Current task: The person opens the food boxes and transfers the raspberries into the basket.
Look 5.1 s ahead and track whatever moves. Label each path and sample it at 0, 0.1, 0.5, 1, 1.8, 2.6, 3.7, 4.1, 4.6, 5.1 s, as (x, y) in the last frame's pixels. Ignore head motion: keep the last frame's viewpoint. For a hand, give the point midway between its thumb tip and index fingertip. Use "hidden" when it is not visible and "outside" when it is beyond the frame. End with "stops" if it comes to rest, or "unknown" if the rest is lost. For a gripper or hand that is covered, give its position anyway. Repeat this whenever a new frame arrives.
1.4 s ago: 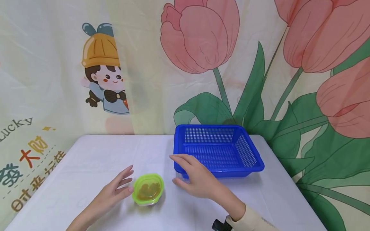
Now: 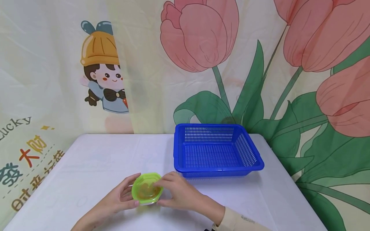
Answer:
green plastic lid: (147, 188) (147, 188) (147, 188) (147, 188) (147, 188) (147, 187) (147, 178) (149, 161) (151, 139) (150, 135)
right hand: (147, 193) (147, 193) (148, 196) (148, 197) (148, 195) (148, 195) (149, 180) (151, 160) (153, 136) (152, 130)

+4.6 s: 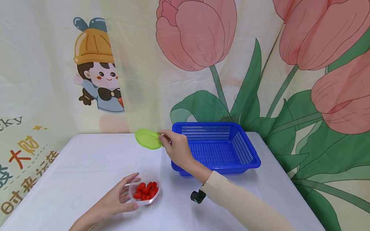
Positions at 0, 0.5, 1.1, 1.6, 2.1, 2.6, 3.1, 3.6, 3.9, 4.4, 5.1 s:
green plastic lid: (149, 139) (147, 135) (146, 137) (141, 143) (142, 151) (145, 156) stops
right hand: (150, 135) (149, 129) (148, 132) (143, 138) (142, 146) (146, 153) (148, 154) (142, 151) (136, 149) (137, 154) (137, 177)

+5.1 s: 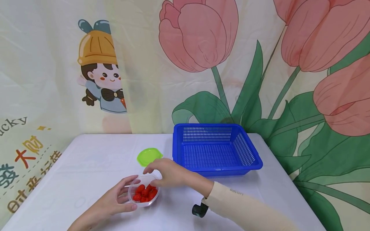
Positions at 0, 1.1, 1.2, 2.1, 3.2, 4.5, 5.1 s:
red raspberry: hidden hidden hidden (146, 192) (151, 174) (186, 129) (188, 133)
right hand: (139, 177) (137, 188) (137, 188) (137, 192) (143, 172) (177, 130) (179, 133)

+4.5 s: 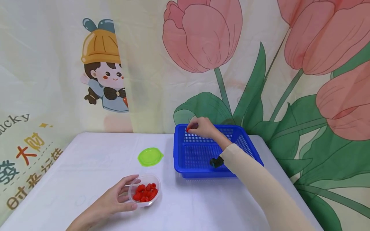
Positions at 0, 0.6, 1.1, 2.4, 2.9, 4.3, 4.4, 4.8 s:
red raspberry: (187, 130) (189, 133) (189, 137) (188, 146) (186, 148) hidden hidden (187, 148)
right hand: (179, 130) (180, 133) (179, 137) (178, 145) (177, 147) (160, 156) (157, 161) (147, 173)

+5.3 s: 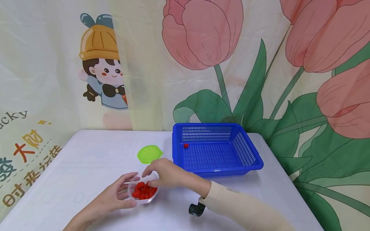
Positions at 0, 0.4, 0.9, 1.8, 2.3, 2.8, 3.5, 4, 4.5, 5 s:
red raspberry: hidden hidden (140, 186) (140, 186) (144, 171) (168, 146) (189, 132) (194, 134) (194, 139) (195, 143)
right hand: (138, 179) (135, 181) (133, 184) (131, 184) (136, 171) (160, 146) (181, 132) (185, 134) (185, 139) (186, 143)

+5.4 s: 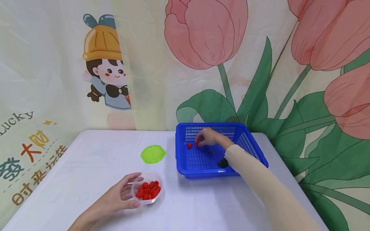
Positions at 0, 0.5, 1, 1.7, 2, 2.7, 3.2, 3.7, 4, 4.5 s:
right hand: (188, 144) (189, 146) (189, 144) (178, 141) (168, 150) (147, 180) (144, 186) (144, 188) (144, 190) (145, 192)

